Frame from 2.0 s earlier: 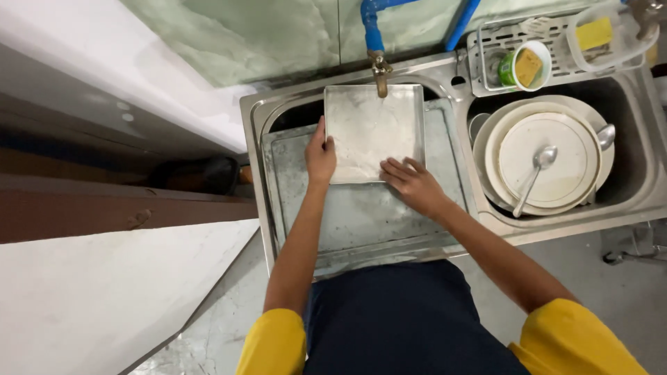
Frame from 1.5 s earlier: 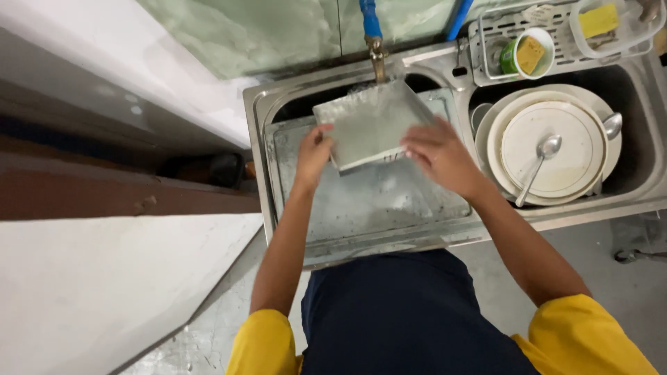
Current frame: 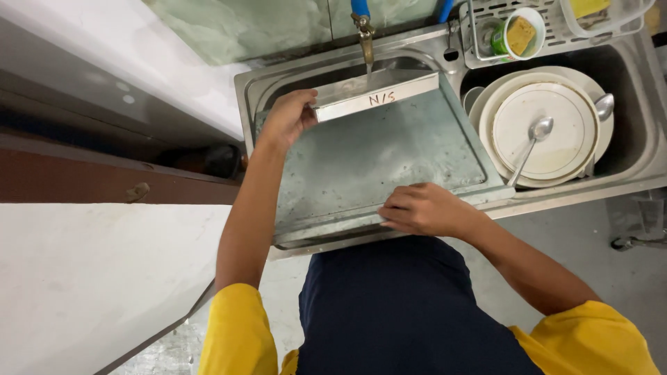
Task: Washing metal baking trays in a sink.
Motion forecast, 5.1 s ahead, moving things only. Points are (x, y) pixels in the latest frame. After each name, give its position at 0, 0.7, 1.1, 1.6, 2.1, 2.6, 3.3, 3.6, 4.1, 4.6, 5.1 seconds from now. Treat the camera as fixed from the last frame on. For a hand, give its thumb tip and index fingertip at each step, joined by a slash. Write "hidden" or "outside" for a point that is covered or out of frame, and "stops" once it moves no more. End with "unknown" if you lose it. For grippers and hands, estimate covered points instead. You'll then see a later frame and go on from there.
small square metal baking pan: (375, 92) (377, 95) (370, 94) (329, 130) (329, 134) (375, 114) (377, 122) (390, 124) (392, 119) (375, 116) (371, 118)
large gray rectangular baking tray: (377, 164) (368, 163) (364, 160) stops
left hand: (316, 98)/(317, 92) (324, 104)/(328, 97) (321, 124)/(331, 133) (319, 168)/(331, 177) (293, 124)/(298, 122) (335, 112)/(342, 117) (385, 92)/(379, 83) (375, 74)/(373, 75) (371, 72)/(366, 70) (325, 90)/(331, 106) (315, 92)/(323, 110)
right hand: (382, 220)/(386, 215) (385, 235)/(386, 222) (412, 110)/(436, 65) (355, 91)/(355, 56) (339, 84)/(343, 83) (374, 58)/(390, 33) (422, 95)/(422, 100) (436, 101)/(433, 104) (437, 98)/(434, 100) (378, 79)/(385, 64) (389, 66)/(390, 62)

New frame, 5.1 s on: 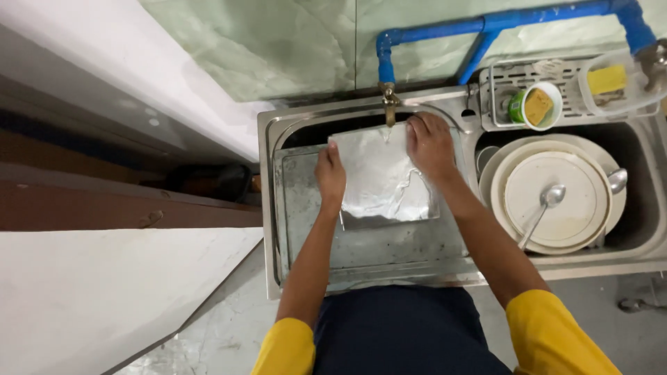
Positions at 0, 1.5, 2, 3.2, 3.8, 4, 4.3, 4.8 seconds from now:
small square metal baking pan: (385, 173) (340, 164) (405, 160) (433, 164) (391, 172) (397, 156) (398, 157) (365, 161)
left hand: (333, 145)/(338, 159) (288, 156)/(290, 158) (397, 120)/(388, 100) (391, 137)/(387, 112) (403, 138)/(387, 115) (417, 170)/(421, 142) (352, 148)/(340, 135) (330, 171)/(321, 182)
right hand: (406, 127)/(407, 122) (382, 166)/(384, 136) (435, 158)/(443, 155) (468, 168)/(485, 154) (430, 169)/(447, 154) (437, 156)/(452, 142) (429, 148)/(438, 135) (349, 170)/(354, 142)

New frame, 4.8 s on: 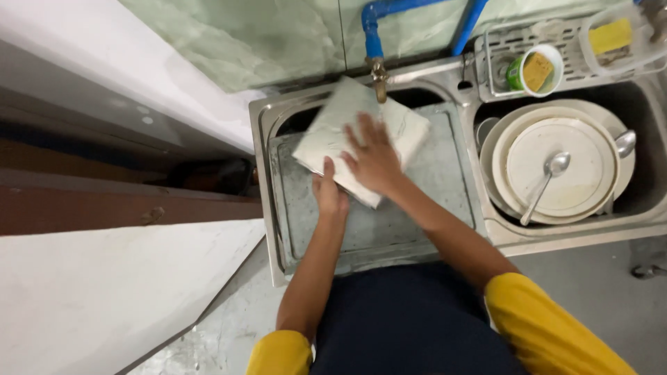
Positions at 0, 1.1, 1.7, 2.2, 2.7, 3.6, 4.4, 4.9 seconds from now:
small square metal baking pan: (362, 142) (380, 143) (390, 160) (396, 157) (385, 145) (430, 129) (453, 159) (376, 152)
left hand: (326, 154)/(318, 166) (359, 157)/(320, 153) (420, 123)/(421, 114) (358, 126)/(344, 119) (334, 127)/(340, 136) (389, 138)/(373, 114) (365, 151)/(378, 159) (328, 148)/(348, 145)
right hand: (345, 151)/(347, 122) (413, 128)/(431, 122) (420, 139)/(440, 118) (422, 134)/(442, 105) (353, 122)/(363, 100) (481, 118)/(473, 125) (500, 191)/(505, 186) (390, 188)/(397, 152)

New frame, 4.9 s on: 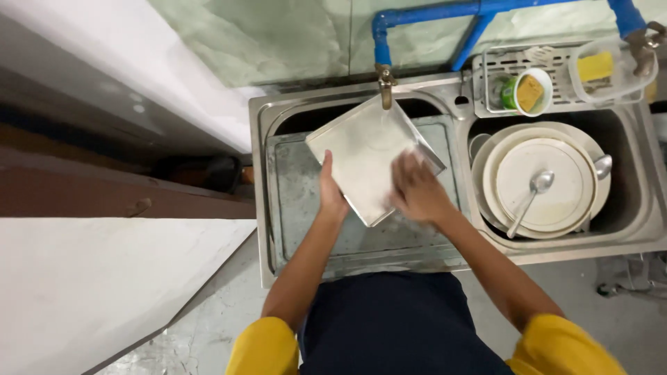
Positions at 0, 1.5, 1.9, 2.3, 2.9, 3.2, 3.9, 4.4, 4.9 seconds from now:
small square metal baking pan: (374, 159) (387, 152) (382, 166) (373, 165) (374, 163) (368, 162) (369, 152) (375, 149) (375, 148)
left hand: (327, 152)/(346, 151) (345, 128)/(335, 114) (387, 139)/(361, 127) (385, 132)/(367, 122) (424, 154)/(426, 138) (416, 154)/(426, 139) (408, 208)/(406, 203) (359, 196)/(349, 194) (371, 136)/(355, 116)
right hand: (387, 195)/(395, 161) (430, 141)/(436, 129) (427, 158)/(435, 143) (418, 166)/(428, 148) (425, 158)/(429, 146) (422, 157)/(424, 146) (417, 141)/(422, 130) stops

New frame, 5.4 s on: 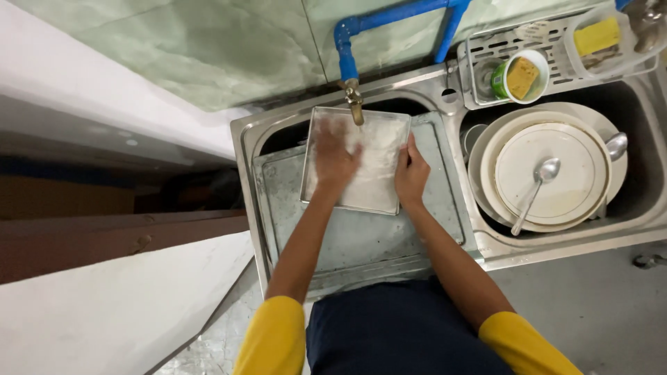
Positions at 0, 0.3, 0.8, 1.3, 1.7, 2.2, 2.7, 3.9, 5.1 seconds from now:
left hand: (365, 142)/(345, 118) (397, 145)/(383, 124) (400, 142)/(396, 122) (394, 174)/(382, 139) (357, 137)/(331, 118) (357, 191)/(319, 175) (386, 207)/(376, 212) (400, 210)/(401, 207) (316, 132)/(311, 111)

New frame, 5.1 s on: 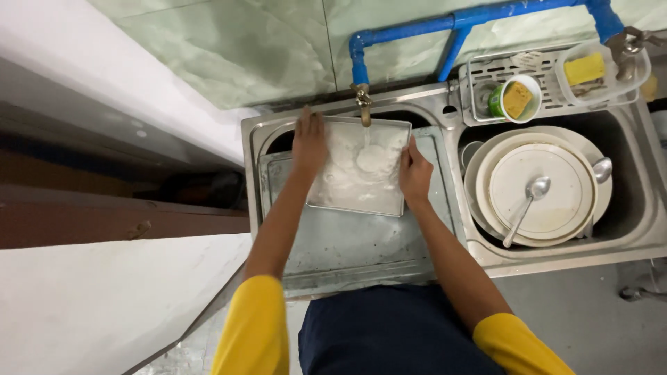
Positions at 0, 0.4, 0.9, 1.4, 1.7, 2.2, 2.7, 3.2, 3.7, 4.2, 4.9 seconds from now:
small square metal baking pan: (360, 166) (360, 166) (361, 165) (359, 166) (359, 165) (360, 165) (360, 166) (359, 168) (371, 171) (385, 178) (306, 176)
left hand: (323, 135)/(320, 114) (369, 134)/(336, 122) (403, 159)/(402, 136) (389, 160)/(398, 137) (370, 154)/(355, 130) (373, 179)/(338, 164) (377, 218)/(387, 213) (358, 217)/(339, 214) (347, 214)/(336, 212) (358, 207)/(335, 195) (274, 220)/(284, 227)
right hand: (405, 150)/(410, 136) (406, 149)/(411, 134) (406, 147)/(408, 136) (405, 147)/(410, 135) (407, 149)/(411, 136) (405, 148)/(408, 136) (406, 150)/(408, 136) (405, 151)/(408, 137) (412, 155)/(418, 140) (431, 147)/(424, 152) (353, 170)/(353, 160)

